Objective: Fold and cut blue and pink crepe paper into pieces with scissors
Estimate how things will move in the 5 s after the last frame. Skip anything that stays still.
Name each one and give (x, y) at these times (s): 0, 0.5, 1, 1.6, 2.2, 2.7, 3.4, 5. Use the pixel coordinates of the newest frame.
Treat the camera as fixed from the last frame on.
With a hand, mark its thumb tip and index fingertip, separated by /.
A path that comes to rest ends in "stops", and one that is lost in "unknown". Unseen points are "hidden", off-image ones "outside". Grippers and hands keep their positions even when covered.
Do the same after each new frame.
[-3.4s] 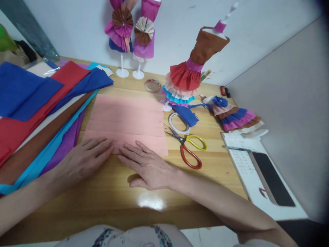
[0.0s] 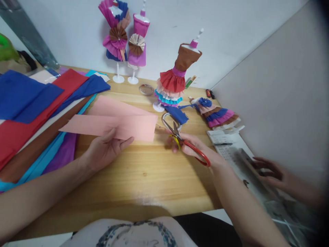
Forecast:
pink crepe paper sheet: (113, 121) (117, 121) (117, 121) (117, 120) (118, 120) (118, 121) stops
scissors with red and yellow handles: (182, 141) (181, 139) (179, 137) (177, 136) (176, 136) (177, 137) (174, 136) (168, 135)
left hand: (118, 128)/(114, 126) (119, 129)/(120, 126) (118, 132)/(120, 128) (119, 132)/(120, 128) (119, 132)/(122, 128) (120, 133)/(122, 129) (122, 132)/(125, 129) (123, 135)/(124, 130)

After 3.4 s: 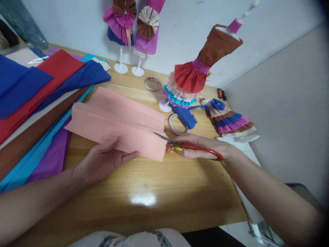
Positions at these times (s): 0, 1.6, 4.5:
scissors with red and yellow handles: (184, 146) (177, 145) (179, 147)
left hand: (123, 136)/(126, 134) (124, 140)/(125, 136) (124, 141)/(127, 141)
right hand: (180, 155)/(168, 153) (169, 155)/(165, 154) (172, 161)/(163, 147)

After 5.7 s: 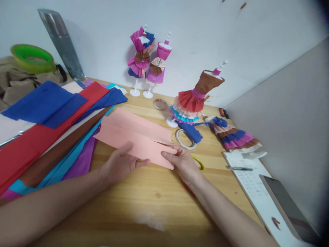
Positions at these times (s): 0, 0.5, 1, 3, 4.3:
pink crepe paper sheet: (136, 136) (138, 138) (136, 142) (132, 146) (134, 149)
scissors with red and yellow handles: (195, 169) (195, 169) (195, 169) (207, 199) (184, 177)
left hand: (136, 141)/(149, 140) (125, 142)/(128, 140) (116, 145)/(123, 144) (111, 146)/(118, 135) (116, 145)/(121, 144)
right hand: (161, 153)/(160, 149) (167, 157)/(171, 160) (164, 158)/(167, 162) (205, 212)/(189, 183) (185, 196)/(164, 175)

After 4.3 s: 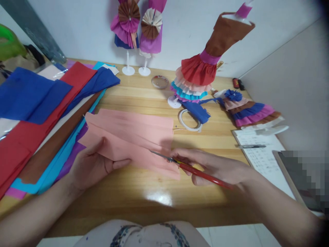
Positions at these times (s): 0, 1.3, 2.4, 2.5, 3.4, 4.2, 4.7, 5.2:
pink crepe paper sheet: (130, 139) (130, 143) (130, 139) (131, 139) (129, 141) (129, 140) (127, 141) (119, 145)
scissors with red and yellow handles: (186, 167) (188, 167) (176, 156) (175, 155) (167, 161) (166, 162) (163, 162) (162, 164)
left hand: (108, 137)/(114, 135) (116, 145)/(116, 146) (115, 142)/(117, 128) (114, 142)/(116, 127) (111, 142)/(118, 135) (110, 142)/(112, 142) (107, 140)/(114, 137) (104, 141)/(110, 142)
right hand: (186, 186)/(164, 162) (190, 185)/(166, 162) (179, 173)/(164, 161) (181, 175)/(167, 164) (171, 178)/(163, 161) (171, 178)/(163, 162) (177, 182)/(165, 163) (172, 185)/(160, 164)

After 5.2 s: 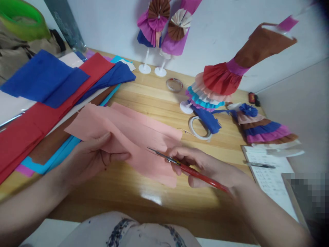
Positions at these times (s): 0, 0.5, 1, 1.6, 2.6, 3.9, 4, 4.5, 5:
pink crepe paper sheet: (130, 141) (129, 140) (128, 142) (127, 141) (126, 141) (122, 141) (122, 141) (123, 141) (125, 140)
scissors with red and yellow handles: (184, 167) (181, 165) (177, 167) (175, 165) (171, 164) (164, 162) stops
left hand: (116, 134)/(122, 136) (115, 134)/(122, 134) (116, 135)/(127, 133) (116, 135)/(120, 138) (116, 134)/(127, 137) (115, 138)/(127, 146) (115, 138)/(127, 146) (113, 139)/(122, 155) (107, 131)/(105, 128)
right hand: (182, 190)/(169, 166) (173, 182)/(167, 164) (172, 187)/(167, 168) (166, 181)/(163, 167) (163, 180)/(157, 168) (152, 176)/(153, 165) (152, 177)/(153, 164) (150, 174)/(155, 163) (151, 171)/(154, 160)

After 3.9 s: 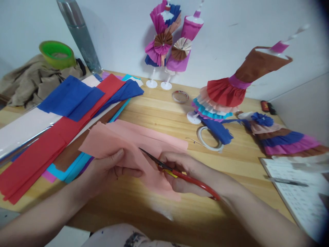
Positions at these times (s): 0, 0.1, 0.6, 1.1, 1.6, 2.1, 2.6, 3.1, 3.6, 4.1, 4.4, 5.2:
pink crepe paper sheet: (135, 151) (134, 151) (136, 151) (137, 150) (138, 151) (140, 156) (138, 155) (140, 156) (138, 158) (138, 161) (139, 162) (137, 164)
scissors with red and yellow handles: (175, 173) (174, 173) (174, 172) (175, 171) (177, 168) (175, 171) (174, 169) (175, 173) (177, 178) (173, 179) (170, 178) (166, 177)
left hand: (129, 148)/(139, 156) (128, 148)/(139, 156) (128, 150)/(135, 164) (122, 142)/(120, 139) (121, 143)/(120, 138) (119, 140)/(116, 137) (119, 142)/(119, 135) (121, 145)/(121, 136) (114, 149)/(121, 138) (118, 151)/(124, 140) stops
right hand: (163, 187)/(163, 175) (163, 188)/(164, 175) (161, 185)/(165, 174) (162, 181)/(164, 171) (165, 176)/(169, 172) (162, 180)/(167, 173) (161, 178)/(168, 174) (164, 186)/(169, 177) (167, 194)/(169, 181) (157, 174)/(160, 181) (153, 173)/(157, 180) (150, 193)/(160, 179)

